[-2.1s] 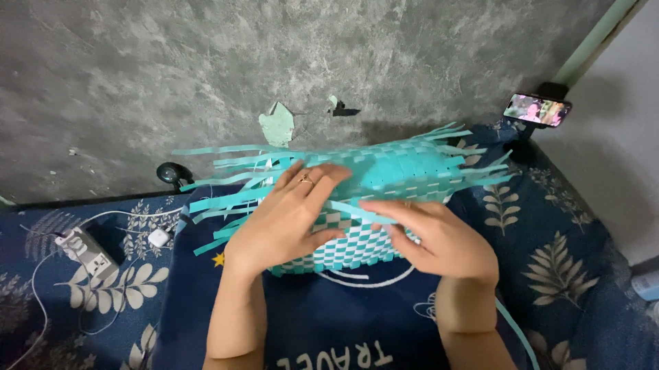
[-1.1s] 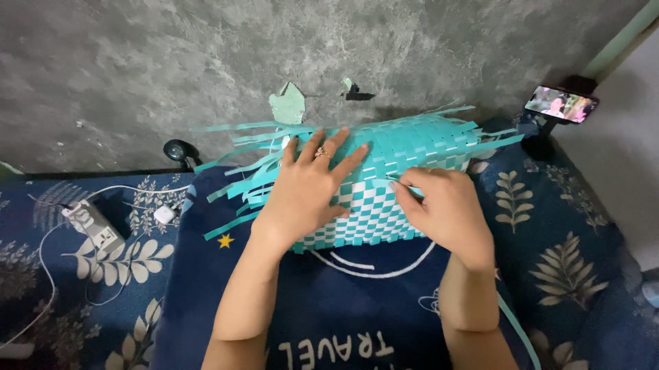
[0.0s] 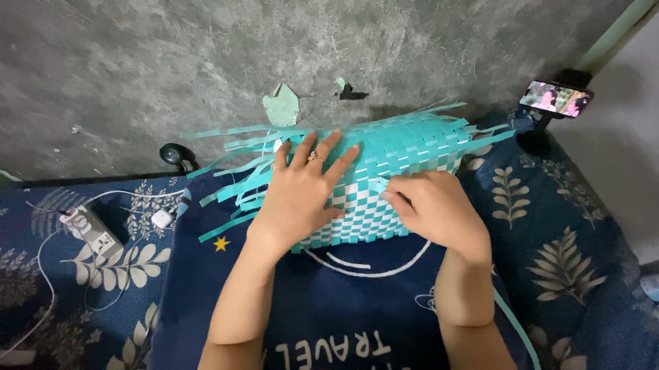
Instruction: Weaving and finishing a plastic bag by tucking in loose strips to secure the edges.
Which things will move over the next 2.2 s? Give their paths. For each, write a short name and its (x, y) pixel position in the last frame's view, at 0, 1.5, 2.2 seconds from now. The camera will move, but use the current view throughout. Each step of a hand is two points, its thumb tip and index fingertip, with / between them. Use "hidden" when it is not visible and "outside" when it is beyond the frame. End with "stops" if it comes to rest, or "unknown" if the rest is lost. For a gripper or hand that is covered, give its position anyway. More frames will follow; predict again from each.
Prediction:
left hand: (338, 215)/(355, 151) (351, 199)/(331, 198) (304, 254)/(270, 261)
right hand: (393, 187)/(409, 210) (358, 188)/(377, 188) (357, 222)/(341, 175)

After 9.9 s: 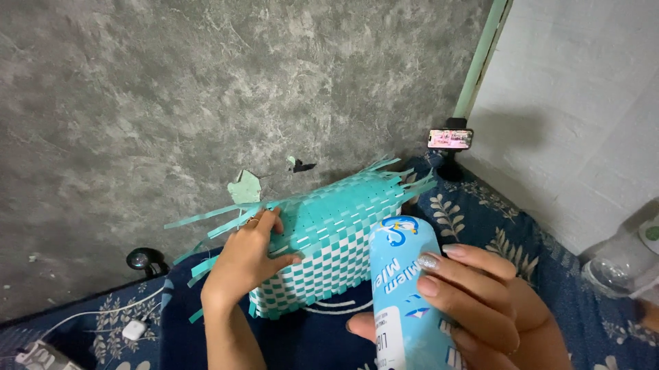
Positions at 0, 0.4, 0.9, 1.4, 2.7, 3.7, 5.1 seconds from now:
teal and white woven plastic bag: (324, 242) (325, 242) (324, 242) (325, 243) (318, 233) (312, 241) (326, 219)
light blue drink can: (412, 303) (408, 303) (408, 301) (420, 299) (609, 273) outside hidden
left hand: (299, 259)/(281, 233) (301, 259)/(280, 234) (298, 259)/(281, 230) (300, 259)/(282, 230) (285, 261)/(265, 233) (277, 263)/(257, 230) (282, 256)/(263, 256)
right hand: (335, 337)/(442, 319) (335, 328)/(444, 316) (349, 343)/(430, 312) (344, 334)/(447, 315) (571, 274)/(629, 261) (658, 313)/outside (289, 263)/(277, 242)

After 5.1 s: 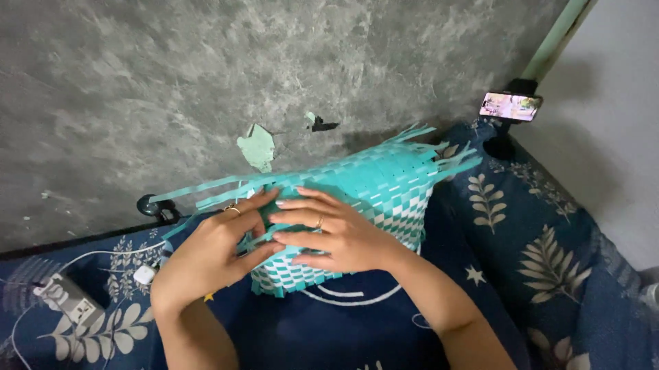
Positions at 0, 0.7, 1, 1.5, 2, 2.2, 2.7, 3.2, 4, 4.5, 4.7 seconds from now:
left hand: (280, 255)/(257, 252) (291, 255)/(262, 246) (291, 259)/(263, 252) (291, 240)/(269, 245) (294, 251)/(267, 255) (294, 252)/(268, 253) (302, 253)/(279, 247) (301, 250)/(281, 247) (302, 245)/(278, 252) (300, 252)/(279, 259) (303, 257)/(289, 260)
right hand: (290, 259)/(275, 238) (298, 250)/(309, 243) (324, 239)/(321, 219) (314, 250)/(310, 239) (329, 279)/(329, 272) (337, 292)/(335, 280) (360, 234)/(370, 243) (363, 221)/(381, 235) (334, 226)/(351, 236) (355, 230)/(372, 245) (344, 238)/(361, 254)

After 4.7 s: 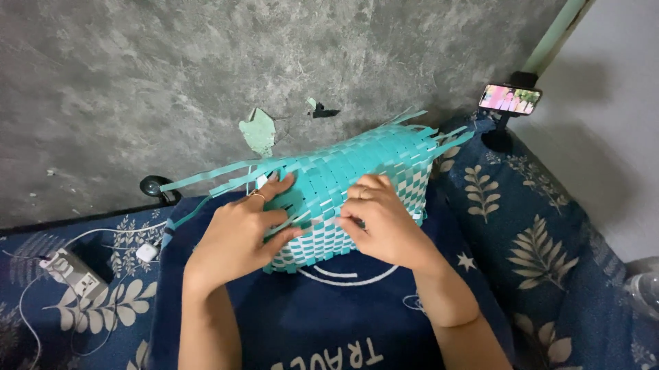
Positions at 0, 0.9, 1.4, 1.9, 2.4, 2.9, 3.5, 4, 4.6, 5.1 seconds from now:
left hand: (299, 230)/(286, 234) (301, 222)/(288, 230) (302, 215)/(286, 223) (300, 211)/(286, 220) (304, 213)/(291, 228) (305, 216)/(290, 235) (304, 212)/(288, 226) (293, 214)/(282, 228) (295, 217)/(284, 220) (294, 217)/(283, 226)
right hand: (339, 216)/(355, 231) (346, 200)/(359, 213) (343, 195)/(356, 207) (352, 192)/(368, 208) (337, 201)/(349, 205) (330, 201)/(347, 207) (310, 219)/(327, 222) (306, 244)/(314, 255) (292, 270)/(293, 247) (297, 250)/(290, 241)

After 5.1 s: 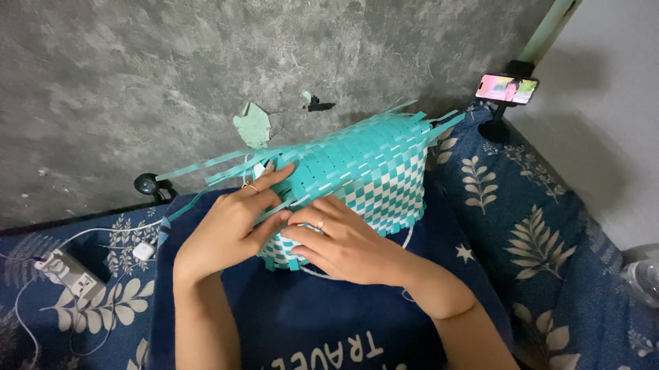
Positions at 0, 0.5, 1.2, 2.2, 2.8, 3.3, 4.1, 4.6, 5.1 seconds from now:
left hand: (288, 212)/(277, 222) (291, 211)/(275, 223) (297, 213)/(279, 222) (302, 224)/(285, 224) (300, 228)/(285, 218) (300, 222)/(290, 188) (295, 241)/(312, 185) (300, 235)/(313, 185) (301, 224)/(280, 221)
right hand: (291, 246)/(284, 237) (293, 242)/(287, 230) (293, 239)/(287, 232) (295, 244)/(290, 242) (294, 238)/(287, 233) (332, 236)/(325, 242) (324, 208)/(347, 224) (308, 209)/(332, 220) (328, 203)/(340, 211)

